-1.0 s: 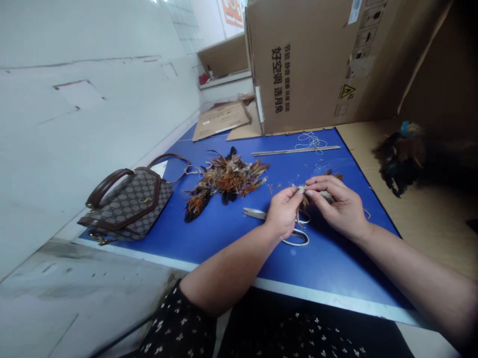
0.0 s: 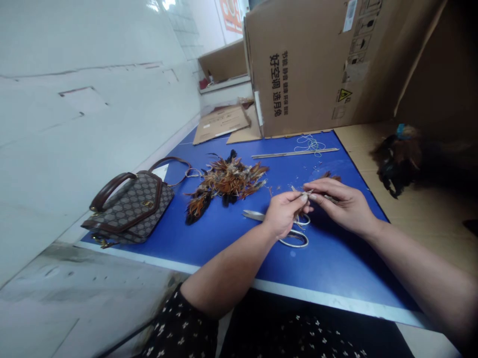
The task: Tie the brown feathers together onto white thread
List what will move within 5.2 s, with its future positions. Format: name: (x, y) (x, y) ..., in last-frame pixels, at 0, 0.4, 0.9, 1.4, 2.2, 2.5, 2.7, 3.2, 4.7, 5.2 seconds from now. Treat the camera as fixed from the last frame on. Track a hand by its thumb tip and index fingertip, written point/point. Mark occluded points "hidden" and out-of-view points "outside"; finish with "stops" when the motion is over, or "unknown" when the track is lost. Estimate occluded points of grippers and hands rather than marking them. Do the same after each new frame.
thin brown feather bundle: (303, 201) (309, 203) (308, 202) (303, 203) (306, 202) (303, 200) (303, 199) (287, 192) (305, 201) (307, 204)
left hand: (311, 198)/(311, 201) (316, 200)/(318, 202) (315, 201)/(313, 201) (309, 197)/(308, 198) (312, 197)/(308, 199) (310, 194)/(307, 197) (308, 193)/(305, 196) (290, 181)/(289, 184) (310, 197)/(308, 202) (315, 200)/(310, 204)
right hand: (312, 198)/(305, 191) (315, 199)/(312, 201) (315, 198)/(309, 196) (312, 201)/(303, 194) (315, 196)/(310, 193) (312, 197)/(311, 192) (314, 195)/(310, 193) (320, 232)/(318, 234) (314, 204)/(315, 206) (314, 204)/(313, 204)

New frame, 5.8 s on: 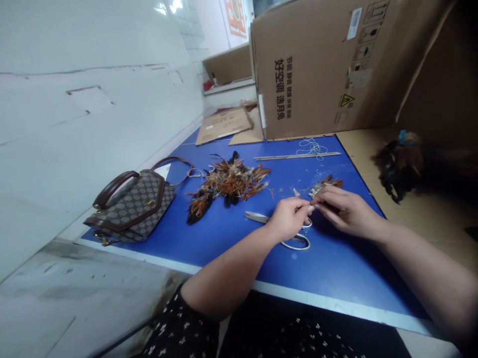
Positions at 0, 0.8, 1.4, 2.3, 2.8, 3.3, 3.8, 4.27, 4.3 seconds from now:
thin brown feather bundle: (309, 209) (291, 191) (287, 187) stops
left hand: (316, 208)/(313, 211) (297, 184)/(296, 190) (290, 180)/(290, 186) stops
right hand: (318, 210)/(312, 208) (317, 204)/(309, 198) (321, 215)/(325, 218) (307, 220)/(311, 225) (306, 220)/(298, 216) (310, 206)/(310, 207) (308, 207)/(309, 209) (300, 204)/(302, 201) (301, 203)/(303, 202)

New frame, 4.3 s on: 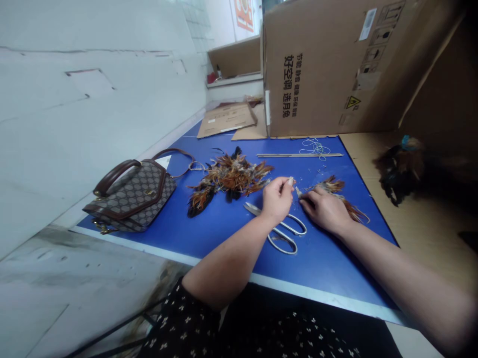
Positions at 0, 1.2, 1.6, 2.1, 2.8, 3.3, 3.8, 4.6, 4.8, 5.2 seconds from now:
silver scissors: (276, 225) (276, 225) (276, 225) (276, 225) (276, 225) (276, 225) (278, 225) (245, 211) stops
thin brown feather bundle: (291, 184) (297, 191) (303, 196) (291, 186) (292, 185) (306, 194) (293, 190) (296, 189) (309, 200) (309, 203)
left hand: (294, 179)/(294, 184) (301, 183)/(298, 191) (311, 191)/(305, 199) (296, 183)/(294, 188) (296, 180)/(294, 184) (309, 190)/(309, 189) (298, 180)/(296, 184) (304, 183)/(301, 188) (315, 193)/(311, 197) (319, 200)/(314, 205)
right hand: (303, 201)/(304, 200) (308, 203)/(305, 194) (312, 198)/(311, 198) (299, 216)/(297, 217) (294, 216)/(293, 219) (313, 194)/(310, 199) (299, 220)/(306, 221) (311, 209)/(307, 203) (319, 197)/(316, 184) (317, 198)/(313, 198)

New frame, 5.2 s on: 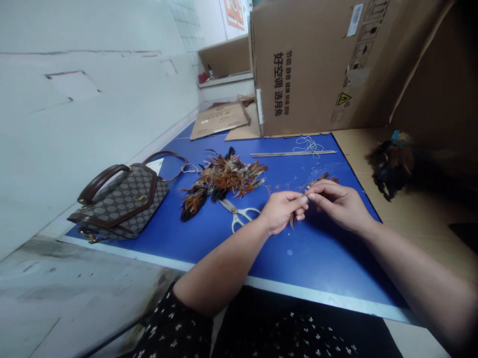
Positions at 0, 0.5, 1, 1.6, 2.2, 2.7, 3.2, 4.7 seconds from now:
thin brown feather bundle: (302, 202) (298, 199) (298, 199) (299, 198) (303, 197) (300, 194) (280, 182) (301, 195)
left hand: (311, 199)/(307, 203) (307, 193)/(303, 200) (306, 194)/(303, 201) (304, 194)/(304, 198) (308, 195)/(313, 199) (299, 189)/(299, 190) (280, 174)/(279, 176) (304, 192)/(304, 190)
right hand: (310, 196)/(306, 197) (309, 195)/(301, 189) (307, 199)/(297, 187) (307, 199)/(300, 183) (307, 200)/(296, 198) (309, 199)/(308, 209) (322, 194)/(319, 192) (309, 193)/(311, 198)

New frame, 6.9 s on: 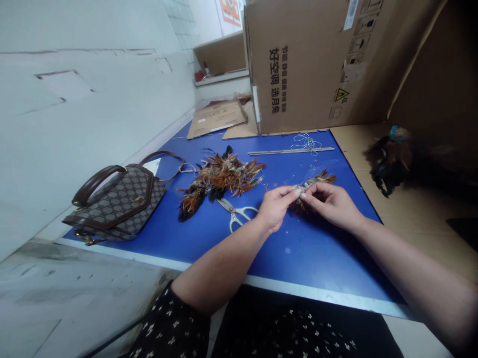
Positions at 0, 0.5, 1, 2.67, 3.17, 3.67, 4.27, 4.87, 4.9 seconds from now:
thin brown feather bundle: (300, 195) (300, 199) (298, 198) (286, 184) (287, 186) (288, 187) (296, 190) (300, 192) (300, 192)
left hand: (303, 191)/(302, 191) (307, 195)/(307, 199) (304, 194)/(303, 199) (288, 181)/(288, 183) (290, 182)/(290, 186) (292, 183)/(292, 188) (300, 187)/(299, 187) (304, 190)/(303, 188) (304, 190)/(303, 188)
right hand: (301, 196)/(307, 199) (307, 194)/(304, 194) (307, 196)/(300, 192) (319, 200)/(319, 199) (320, 191)/(320, 191) unknown

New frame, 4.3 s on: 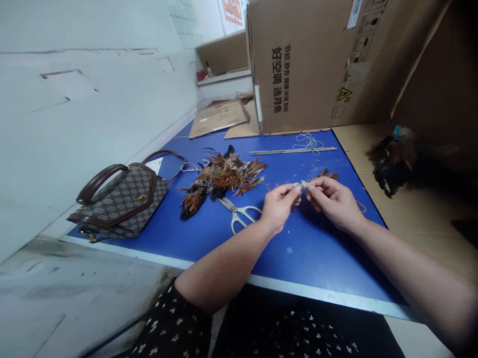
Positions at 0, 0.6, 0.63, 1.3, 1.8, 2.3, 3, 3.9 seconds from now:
thin brown feather bundle: (299, 190) (302, 192) (302, 192) (284, 186) (288, 185) (295, 188) (298, 195) (299, 196)
small tuft of brown and grey feathers: (323, 179) (323, 179) (323, 179) (323, 179) (315, 185) (317, 185) (303, 194) (313, 195)
left hand: (303, 187)/(301, 187) (307, 190)/(306, 188) (306, 190)/(305, 188) (285, 175)/(284, 179) (293, 179)/(290, 182) (299, 184)/(296, 187) (303, 189)/(303, 195) (304, 190)/(302, 192)
right hand: (308, 186)/(310, 189) (304, 192)/(306, 196) (303, 193)/(306, 196) (317, 189)/(316, 190) (319, 184)/(320, 187) (319, 180)/(320, 183) (307, 196)/(304, 195) (311, 192)/(304, 185)

